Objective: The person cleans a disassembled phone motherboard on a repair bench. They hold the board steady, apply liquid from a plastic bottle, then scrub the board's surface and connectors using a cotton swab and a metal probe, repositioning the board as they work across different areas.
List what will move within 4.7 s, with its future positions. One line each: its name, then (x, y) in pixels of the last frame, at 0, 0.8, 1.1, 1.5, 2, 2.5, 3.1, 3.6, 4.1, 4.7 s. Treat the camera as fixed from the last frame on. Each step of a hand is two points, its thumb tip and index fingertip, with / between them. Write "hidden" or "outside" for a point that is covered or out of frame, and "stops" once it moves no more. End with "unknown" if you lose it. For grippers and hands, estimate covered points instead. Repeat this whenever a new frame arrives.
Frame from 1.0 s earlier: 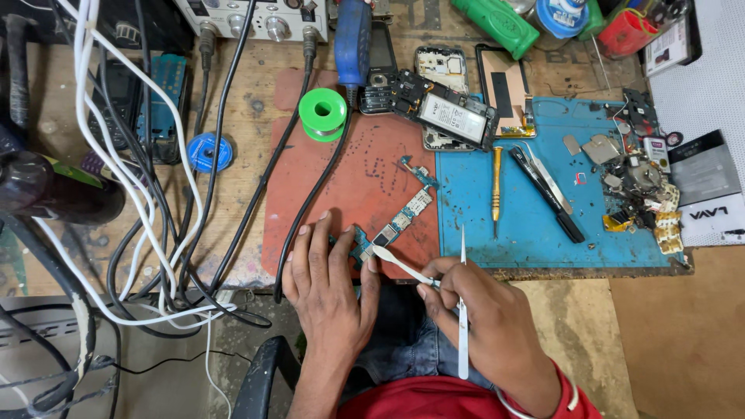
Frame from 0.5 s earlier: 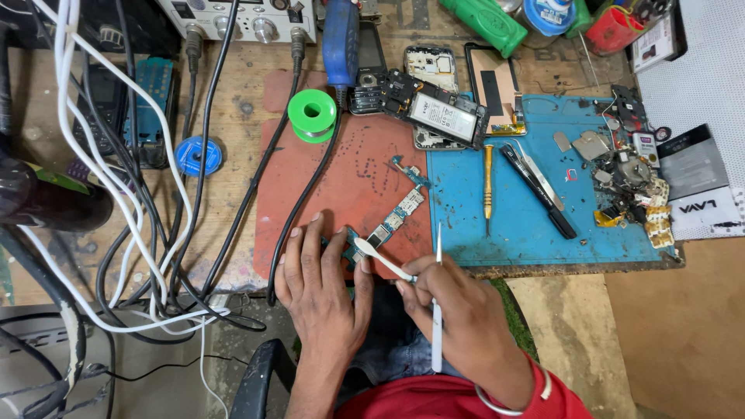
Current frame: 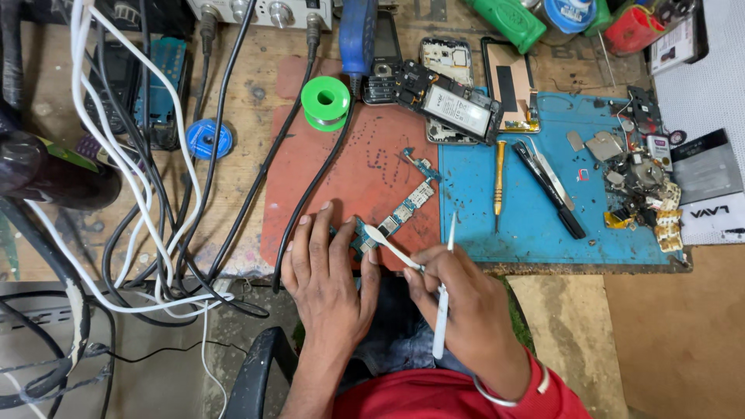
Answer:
white toothbrush: (404, 257) (413, 257) (406, 260) (411, 253) (400, 264) (399, 269) (416, 247) (425, 240) (408, 249) (411, 245)
silver tweezers: (445, 286) (458, 284) (453, 283) (450, 281) (442, 291) (443, 293) (459, 272) (464, 269) (450, 273) (451, 269)
right hand: (412, 280)/(426, 270) (418, 270)/(445, 273) (416, 272)/(441, 273) (418, 268)/(444, 272) (414, 274)/(439, 277) (413, 277)/(440, 278) (416, 273)/(445, 276) (420, 271)/(448, 276) (415, 269)/(443, 273) (422, 265)/(450, 267)

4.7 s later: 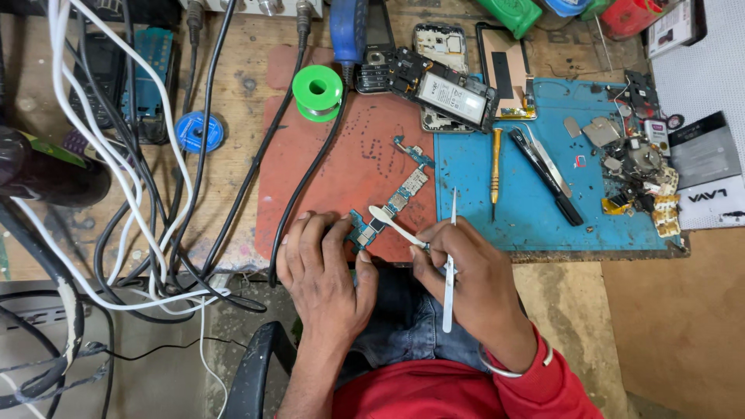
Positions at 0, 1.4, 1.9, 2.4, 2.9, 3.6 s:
white toothbrush: (410, 236) (402, 255) (411, 243) (418, 233) (423, 229) (427, 228)
silver tweezers: (451, 261) (452, 269) (461, 260) (462, 256) (463, 255) (474, 250)

